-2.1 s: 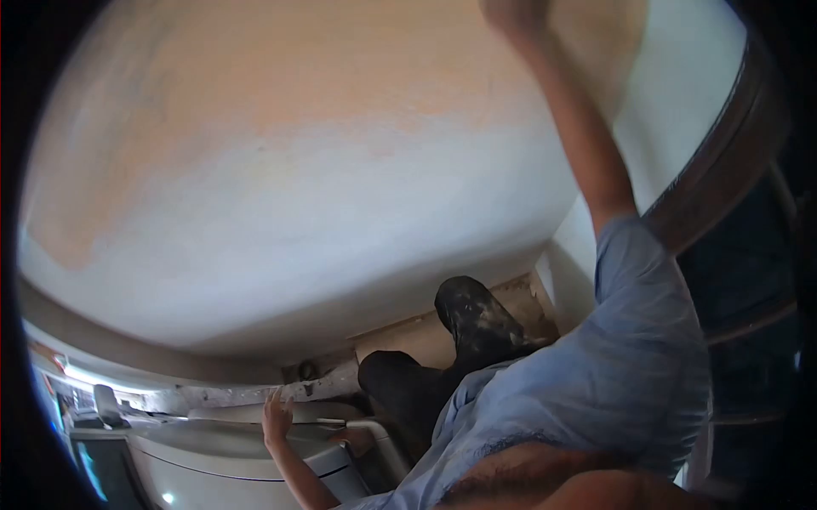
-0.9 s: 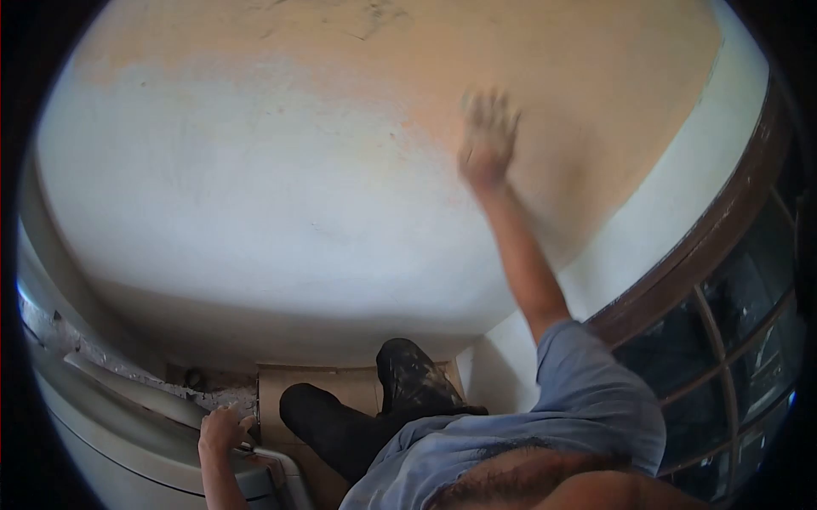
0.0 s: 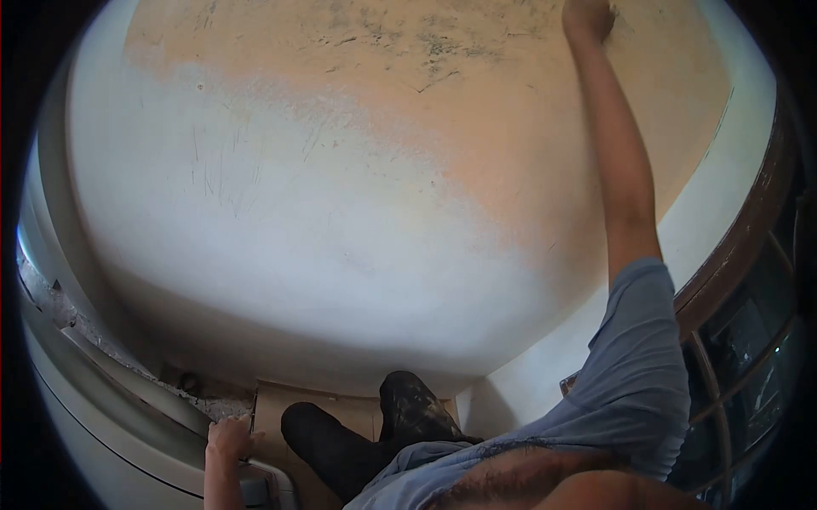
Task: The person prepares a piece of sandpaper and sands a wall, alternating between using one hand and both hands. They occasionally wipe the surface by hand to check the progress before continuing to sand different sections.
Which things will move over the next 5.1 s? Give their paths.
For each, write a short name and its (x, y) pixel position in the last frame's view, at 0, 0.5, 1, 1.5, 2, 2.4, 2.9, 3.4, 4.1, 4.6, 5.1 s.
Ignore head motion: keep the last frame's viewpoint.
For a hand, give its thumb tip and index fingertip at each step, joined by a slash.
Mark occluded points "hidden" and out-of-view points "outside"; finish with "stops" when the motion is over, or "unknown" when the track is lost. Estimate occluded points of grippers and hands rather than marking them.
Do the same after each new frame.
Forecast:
left hand: (263, 435)/(245, 425) (271, 440)/(254, 429) (275, 444)/(258, 432) (278, 446)/(261, 435) (280, 446)/(263, 435) (280, 448)/(262, 435) (279, 448)/(263, 435) (283, 447)/(265, 434) (279, 444)/(263, 432) (280, 444)/(263, 425) (269, 411)/(272, 413)
right hand: outside (530, 45)/(543, 22) (532, 49)/(545, 27) (546, 48)/(551, 28) (531, 49)/(557, 30) (529, 52)/(551, 32) (527, 52)/(551, 35) (524, 51)/(551, 33) (528, 53)/(541, 44) (531, 58)/(543, 46) (532, 58)/(546, 44)

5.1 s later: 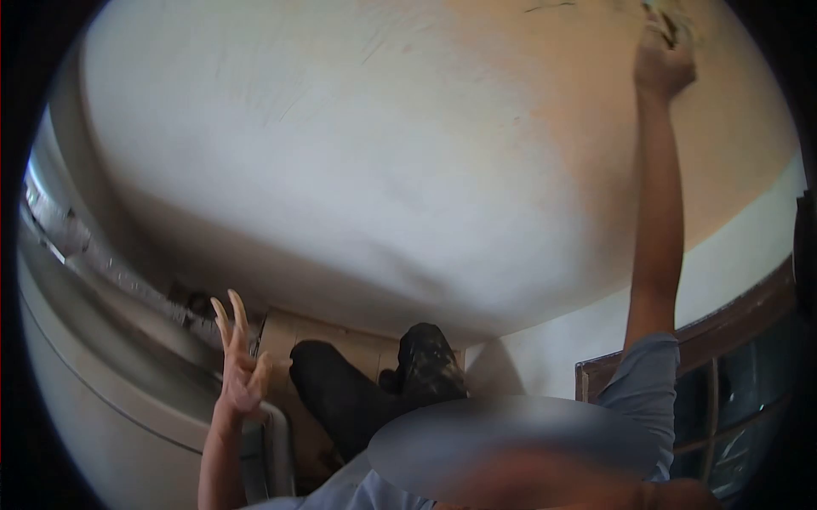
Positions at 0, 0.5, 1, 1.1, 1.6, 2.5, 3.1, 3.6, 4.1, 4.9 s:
folded piece of sandpaper: (666, 19) (681, 41) (679, 34) (679, 34) (678, 31) hidden hidden (674, 41) (666, 42) (648, 157)
left hand: (275, 362)/(277, 363) (274, 372)/(276, 371) (291, 374)/(304, 370) (293, 378)/(306, 372) (293, 381)/(298, 381) (311, 379)/(306, 340) (321, 386)/(316, 344) (202, 333)/(213, 321) (231, 334)/(242, 324) (248, 335)/(262, 331)
right hand: (653, 21)/(668, 14) (667, 39)/(681, 36) (663, 33)/(678, 32) (664, 34)/(679, 33) (664, 33)/(679, 32) (646, 29)/(684, 18) unknown

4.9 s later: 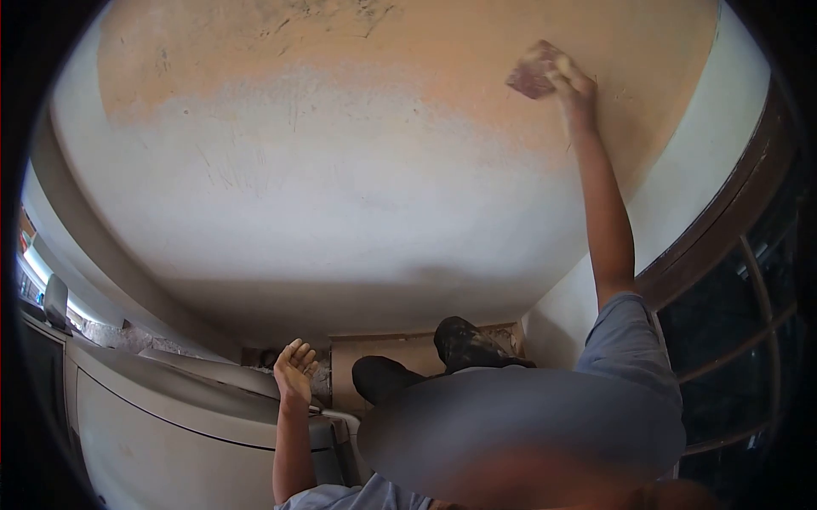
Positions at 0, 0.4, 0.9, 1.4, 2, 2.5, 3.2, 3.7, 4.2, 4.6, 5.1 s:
folded piece of sandpaper: (536, 70) (588, 202) (528, 290) (530, 301) (516, 292) (527, 297) (542, 304) (523, 289) (513, 302) (516, 296) (489, 281)
left hand: (287, 346)/(298, 342) (295, 335)/(289, 325) (417, 27)/outside unknown
right hand: (548, 66)/(545, 64) (599, 202)/(593, 200) (540, 284)/(532, 287) (541, 290)/(536, 292) (526, 287)/(521, 289) unknown

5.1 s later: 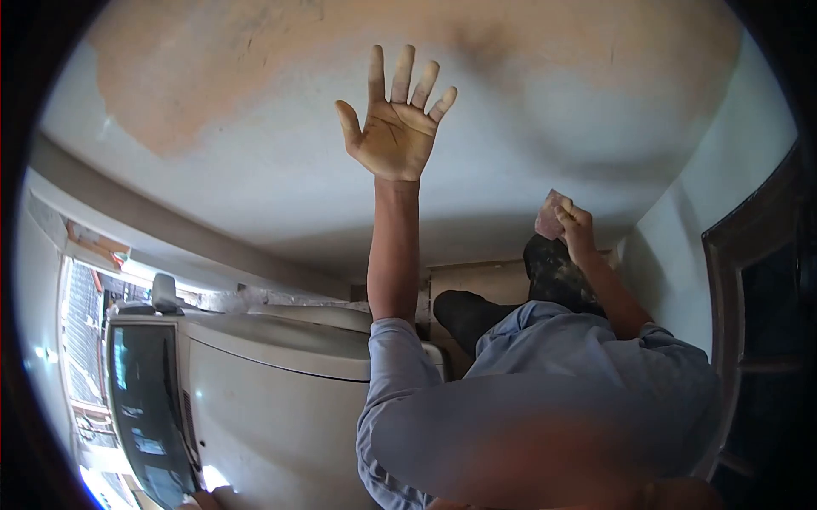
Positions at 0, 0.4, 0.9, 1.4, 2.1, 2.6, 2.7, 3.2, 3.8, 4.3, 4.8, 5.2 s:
folded piece of sandpaper: (551, 215) (566, 198) (567, 197) (651, 136) (580, 56) outside (476, 11) outside outside outside (301, 38) outside
left hand: (340, 104)/(388, 51) (303, 124)/(325, 75) (434, 93)/(418, 65) (436, 188)/(442, 162) (353, 315)/(344, 313) (356, 312)/(348, 305) (356, 309)/(350, 302) (352, 308)/(350, 303) (363, 312)/(356, 307) (374, 313)/(367, 309) stops
right hand: (559, 207)/(558, 219) (572, 194)/(570, 202) (572, 194)/(570, 202) (643, 140)/(642, 123) (567, 53)/(557, 32) outside (475, 5)/outside outside outside outside (300, 37)/(294, 36) outside

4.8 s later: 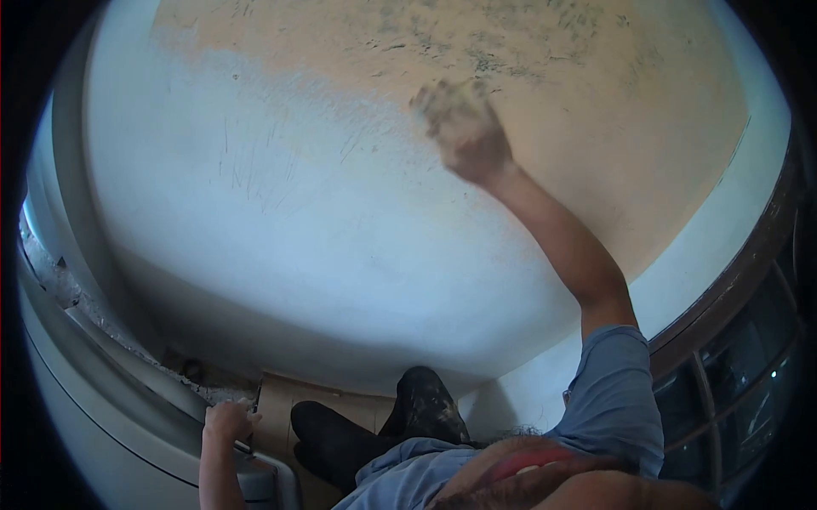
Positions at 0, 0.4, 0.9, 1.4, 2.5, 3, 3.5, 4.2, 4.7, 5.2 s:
folded piece of sandpaper: (449, 105) (553, 105) (560, 75) (549, 131) (574, 309) (626, 258) (620, 273) (613, 292) (652, 258) (689, 219)
left hand: (261, 419)/(245, 408) (258, 417)/(243, 407) (264, 420)/(250, 407) (265, 420)/(251, 407) (272, 359)/(255, 320) (509, 218)/(522, 181) (514, 218)/(521, 182) stops
right hand: (453, 104)/(444, 96) (537, 121)/(538, 89) (528, 89)/(525, 60) (524, 140)/(527, 115) (560, 316)/(568, 305) (620, 256)/(626, 244) (658, 243)/(665, 232) (616, 290)/(621, 282) (659, 253)/(666, 243) (685, 207)/(690, 199)

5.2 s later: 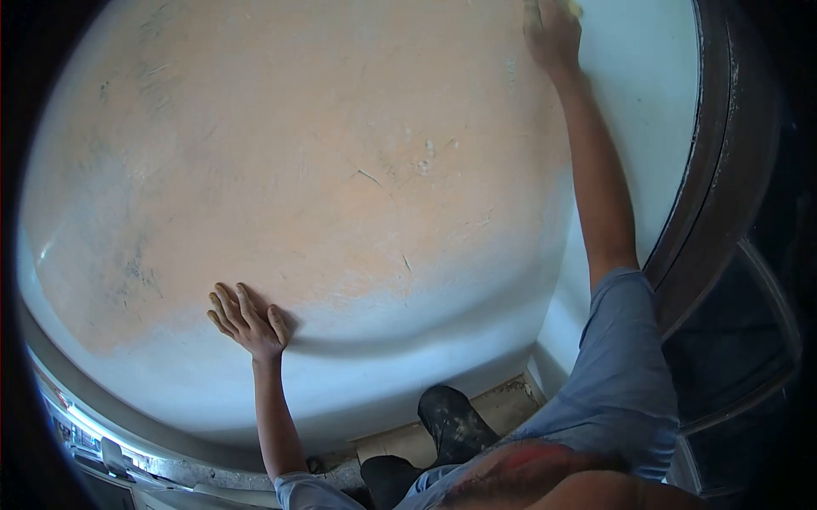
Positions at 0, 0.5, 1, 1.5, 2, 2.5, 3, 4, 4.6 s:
folded piece of sandpaper: (562, 10) (509, 166) (460, 256) (406, 101) (346, 28) (290, 82) (240, 201) (136, 117) (125, 161)
left hand: (268, 306)/(235, 284) (266, 307)/(234, 285) (264, 307)/(236, 285) (261, 307)/(239, 285) (283, 370)/(281, 354) (297, 482)/(287, 474) (306, 490)/(297, 482) (329, 494)/(322, 485) (326, 495)/(320, 485)
right hand: (532, 2)/outside (498, 180)/(484, 160) (452, 255)/(441, 233) (388, 123)/(391, 83) (337, 76)/(344, 45) (274, 97)/(274, 58) (252, 222)/(228, 198) (130, 137)/(134, 107) (137, 176)/(132, 163)

